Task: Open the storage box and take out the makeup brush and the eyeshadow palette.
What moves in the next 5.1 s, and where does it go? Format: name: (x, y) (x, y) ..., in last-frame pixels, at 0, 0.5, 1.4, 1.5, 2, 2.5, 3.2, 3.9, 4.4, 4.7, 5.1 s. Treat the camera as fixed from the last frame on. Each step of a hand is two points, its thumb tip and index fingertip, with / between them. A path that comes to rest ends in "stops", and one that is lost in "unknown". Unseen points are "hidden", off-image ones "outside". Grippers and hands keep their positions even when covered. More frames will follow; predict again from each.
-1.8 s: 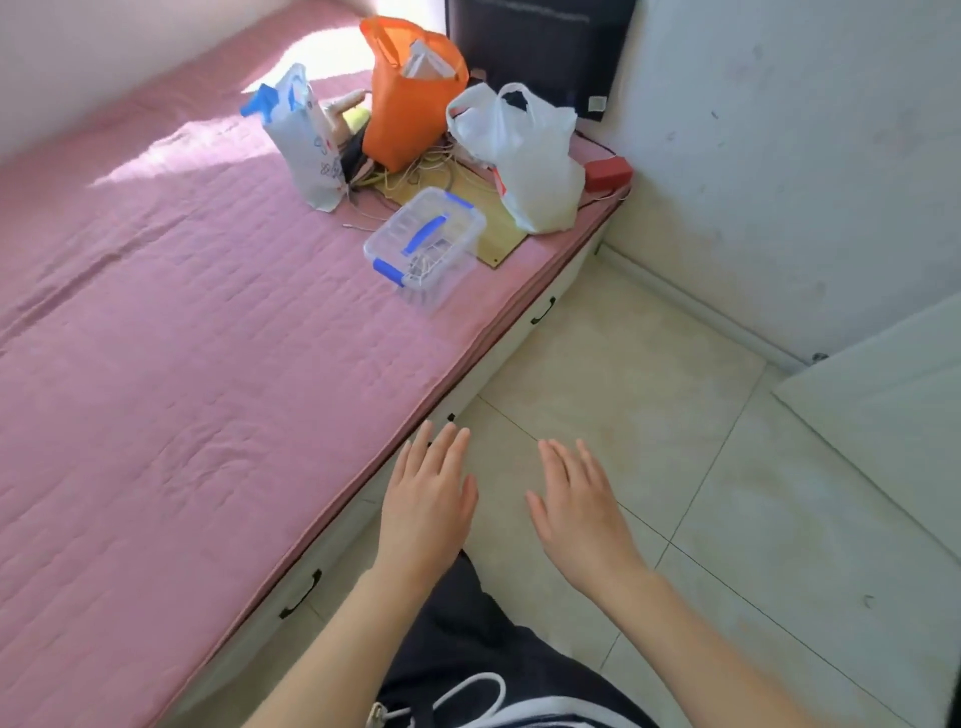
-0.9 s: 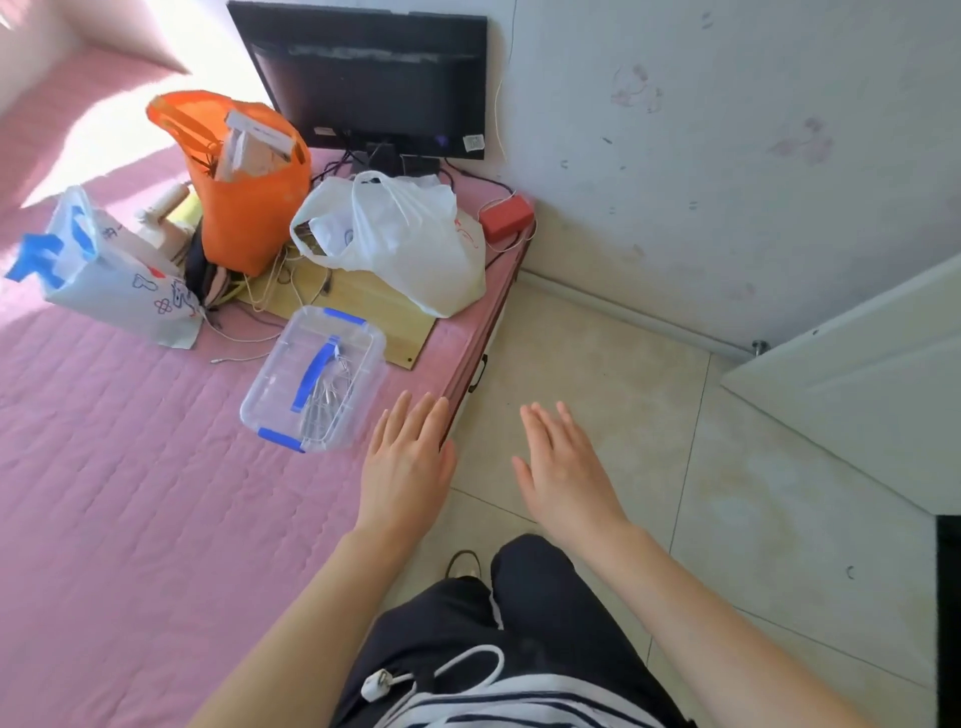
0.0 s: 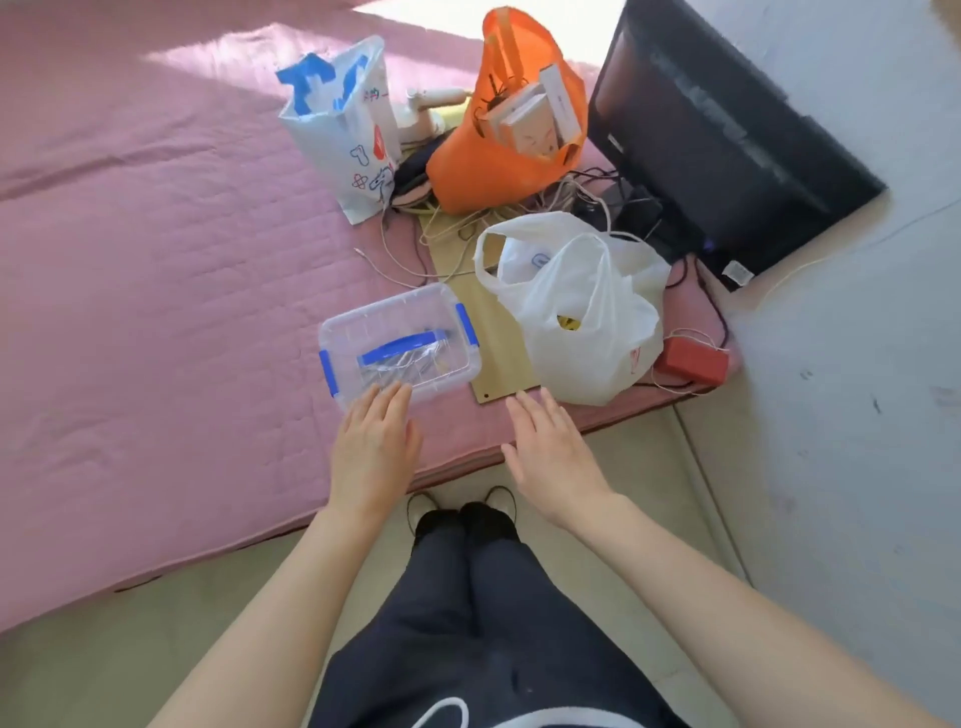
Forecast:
clear plastic lid with blue handle: (399, 348) (399, 348) (399, 348) (399, 348) (399, 348) (399, 348) (399, 348) (401, 348) (386, 312) (371, 269) (364, 252)
left hand: (404, 429)/(401, 391) (334, 388)/(326, 366) (329, 363)/(327, 366) (328, 362)/(327, 366) (323, 366)/(328, 368) (314, 373)/(328, 383) (362, 361)/(340, 338) (395, 359)/(392, 340) (380, 323)/(379, 307) (366, 281)/(364, 269) (359, 255)/(355, 247)
right hand: (504, 440)/(514, 391) (445, 362)/(449, 328) (448, 327)/(449, 299) (453, 323)/(448, 296) (464, 321)/(467, 307) (476, 318)/(472, 317) (447, 331)/(444, 305) (421, 357)/(414, 337) (409, 321)/(402, 306) (387, 272)/(382, 259) (378, 251)/(374, 244)

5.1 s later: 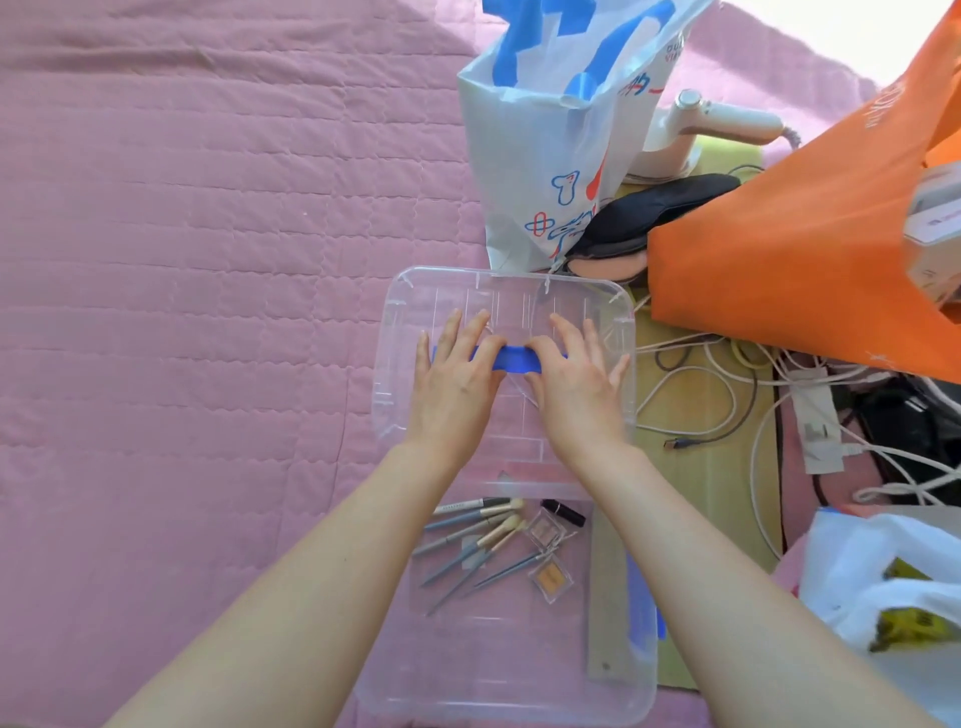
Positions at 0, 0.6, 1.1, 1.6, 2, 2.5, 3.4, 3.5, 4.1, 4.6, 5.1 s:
clear plastic lid with blue handle: (508, 365) (491, 393) (493, 396) (490, 373) stops
black lipstick tube: (563, 512) (563, 512) (563, 512) (563, 512) (563, 512) (563, 512) (543, 511) (542, 511) hidden hidden hidden
left hand: (496, 367)/(494, 345) (470, 387)/(478, 373) (465, 391)/(472, 360) (452, 447)/(460, 411) (457, 579)/(470, 550) (448, 572)/(453, 549) (444, 533)/(455, 510) (447, 526)/(457, 509) (439, 529)/(454, 512) (466, 537)/(468, 529) (457, 539)/(455, 530)
right hand: (532, 372)/(529, 354) (520, 400)/(510, 379) (504, 389)/(518, 364) (529, 454)/(545, 412) (547, 589)/(555, 541) (548, 591)/(551, 558) (563, 554)/(556, 514) (563, 551)/(555, 512) (555, 544)/(561, 525) (526, 528)/(549, 527) (553, 582)/(569, 564)

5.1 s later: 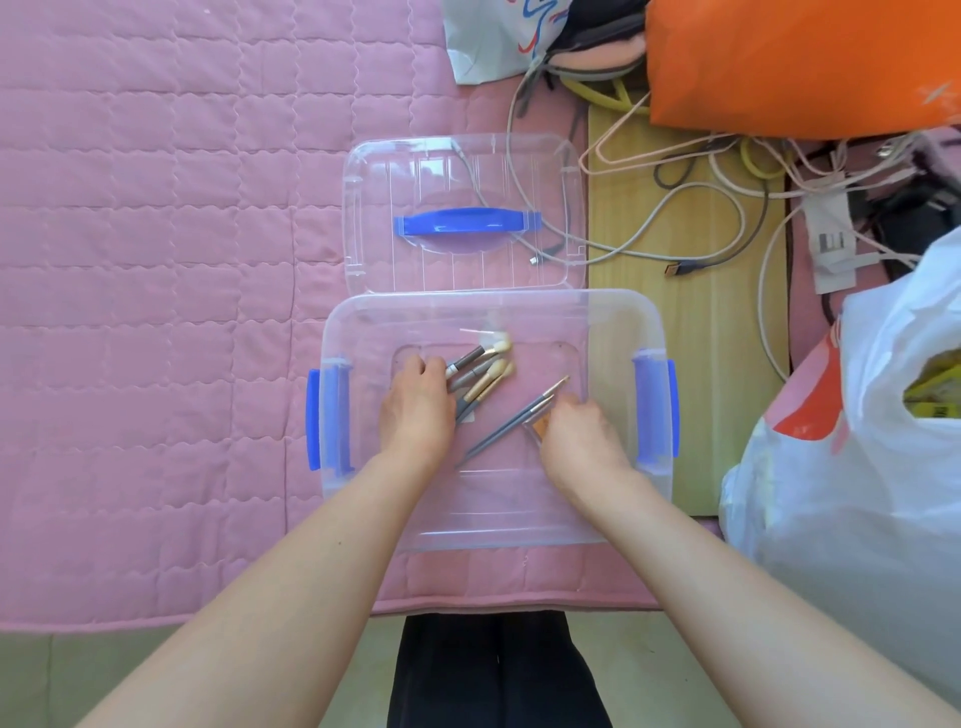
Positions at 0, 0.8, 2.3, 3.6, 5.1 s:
pair of slim makeup pencils: (456, 368) (450, 389) hidden hidden hidden
right hand: (548, 423)/(564, 406) (527, 423)/(539, 427) unknown

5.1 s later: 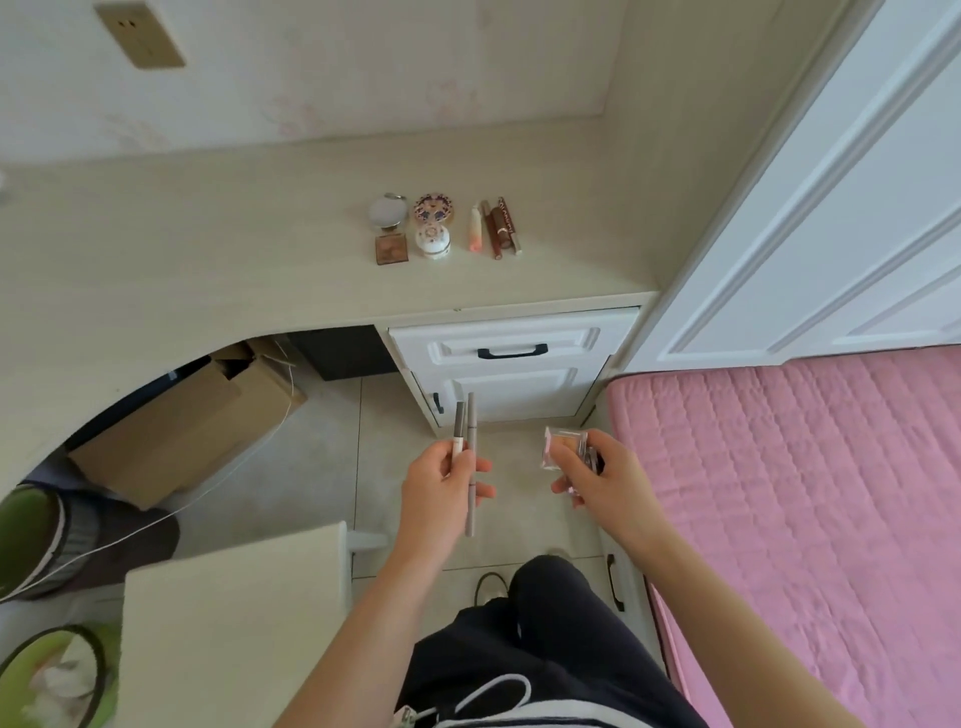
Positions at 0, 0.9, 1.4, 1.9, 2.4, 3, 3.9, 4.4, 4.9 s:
pair of slim makeup pencils: (466, 450) (520, 289) (532, 254) (529, 244) (532, 252) (527, 258) (519, 248) stops
orange eyeshadow in clear square case: (562, 449) (578, 266) (564, 234) (553, 217) (551, 221) (547, 212) stops
pink eyeshadow in clear square case: (578, 453) (593, 266) (576, 233) (567, 216) (565, 218) (567, 212) (562, 216) (557, 238) (555, 233)
black lipstick tube: (593, 458) (600, 260) hidden hidden hidden hidden (586, 214) (585, 229) (568, 226)
left hand: (465, 452)/(477, 448) (526, 258)/(535, 263) (537, 219)/(532, 227) (529, 207)/(522, 215) (525, 205)/(518, 220) (517, 214)/(508, 227) (572, 216)/(562, 203) (554, 254)/(550, 231) (546, 250)/(553, 229)
right hand: (551, 444)/(556, 455) (572, 257)/(579, 275) (562, 223)/(562, 234) (549, 210)/(559, 221) (545, 217)/(561, 222) (558, 209)/(565, 208) (555, 200)/(564, 210) (582, 222)/(582, 215) (563, 216)/(569, 210)

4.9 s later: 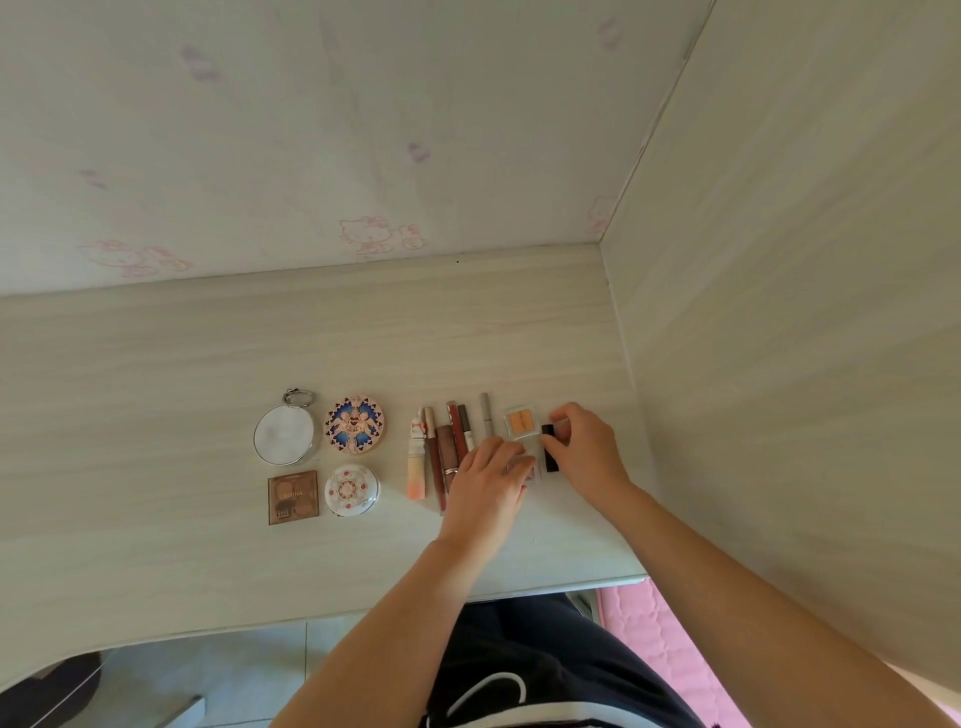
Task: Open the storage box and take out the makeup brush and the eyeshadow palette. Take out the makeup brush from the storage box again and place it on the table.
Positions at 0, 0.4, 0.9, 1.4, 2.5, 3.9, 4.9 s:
left hand: (518, 500)/(528, 472) (513, 493)/(519, 461) (486, 504)/(499, 471) (526, 618)/(559, 582) outside outside outside
right hand: (543, 434)/(551, 418) (567, 437)/(568, 423) (557, 520)/(571, 489) (575, 695)/(626, 656) outside unknown

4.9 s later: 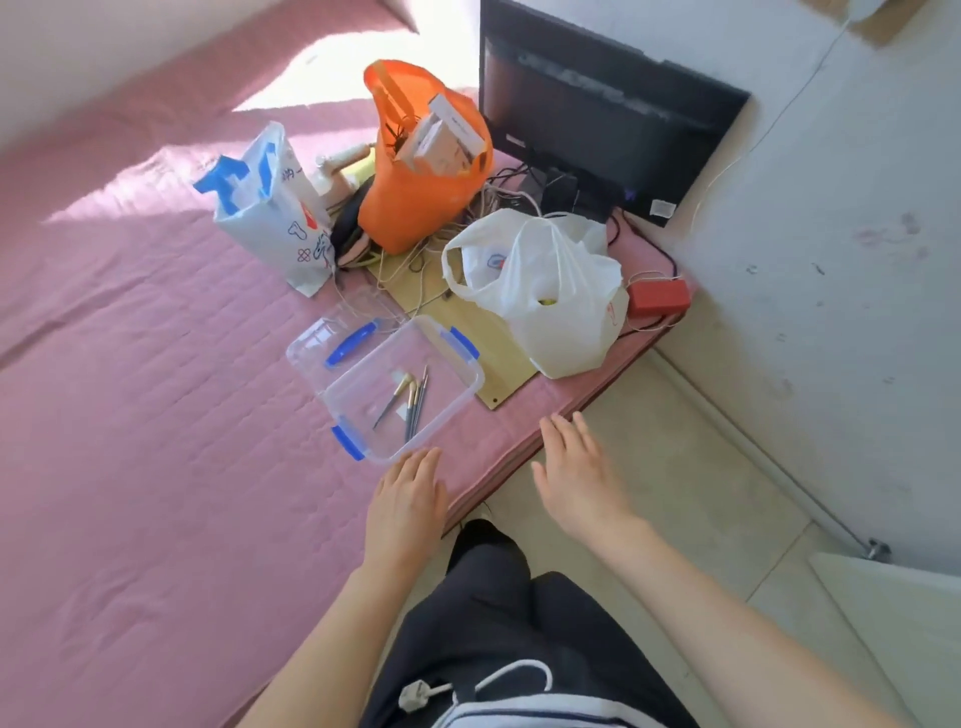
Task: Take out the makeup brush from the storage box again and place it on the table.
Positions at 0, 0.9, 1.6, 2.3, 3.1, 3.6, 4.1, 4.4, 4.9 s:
bunch of fluffy makeup brushes: (399, 398) (399, 398) (399, 389) (392, 399) (401, 401) (392, 401) (393, 401) (388, 403) (382, 386)
bunch of thin gray makeup brushes: (417, 402) (417, 402) (417, 402) (421, 387) (431, 381) (425, 389) (419, 391) (422, 383) (420, 352)
left hand: (438, 479)/(434, 449) (386, 405)/(382, 397) (389, 402)/(386, 396) (391, 412)/(386, 410) (404, 408)/(400, 412) (391, 413)/(390, 412) (393, 410)/(393, 414) (387, 412)/(396, 416) (390, 393)/(400, 394)
right hand: (532, 457)/(548, 413) (412, 383)/(415, 372) (423, 388)/(434, 391) (421, 379)/(440, 384) (430, 375)/(444, 374) (420, 380)/(438, 391) (422, 388)/(432, 389) (421, 375)/(427, 381) (418, 355)/(418, 368)

